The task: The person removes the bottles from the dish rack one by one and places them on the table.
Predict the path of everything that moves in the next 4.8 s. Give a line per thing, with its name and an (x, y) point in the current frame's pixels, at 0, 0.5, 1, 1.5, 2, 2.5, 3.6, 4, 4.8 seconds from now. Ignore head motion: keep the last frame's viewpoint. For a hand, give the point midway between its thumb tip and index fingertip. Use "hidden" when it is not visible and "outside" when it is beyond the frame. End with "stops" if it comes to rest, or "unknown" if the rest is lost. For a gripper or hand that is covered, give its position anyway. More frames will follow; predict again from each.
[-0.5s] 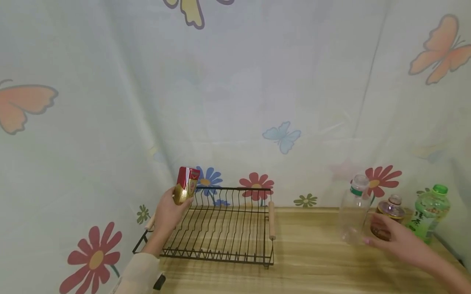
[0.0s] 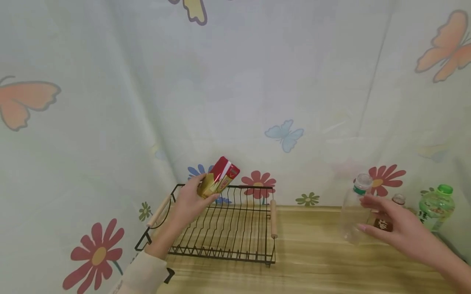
bottle with red and gold label: (215, 181) (252, 201) (283, 221) (284, 229) (285, 230) (286, 230) (311, 199) (312, 201) (314, 217)
left hand: (209, 184) (244, 201) (271, 220) (277, 227) (279, 228) (281, 228) (247, 231) (240, 248) (239, 255)
right hand: (351, 208) (320, 210) (291, 217) (281, 228) (283, 228) (285, 228) (305, 201) (306, 199) (308, 215)

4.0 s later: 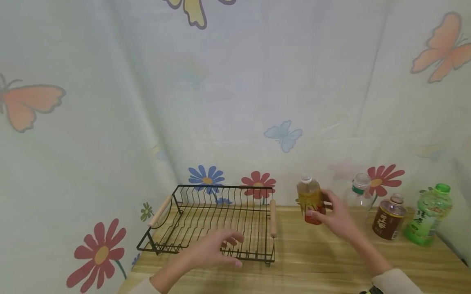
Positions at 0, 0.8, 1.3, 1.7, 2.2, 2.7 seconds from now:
bottle with red and gold label: (311, 201) (313, 217) stops
right hand: (305, 199) (307, 215) (307, 216) (307, 217) (307, 223) (319, 234)

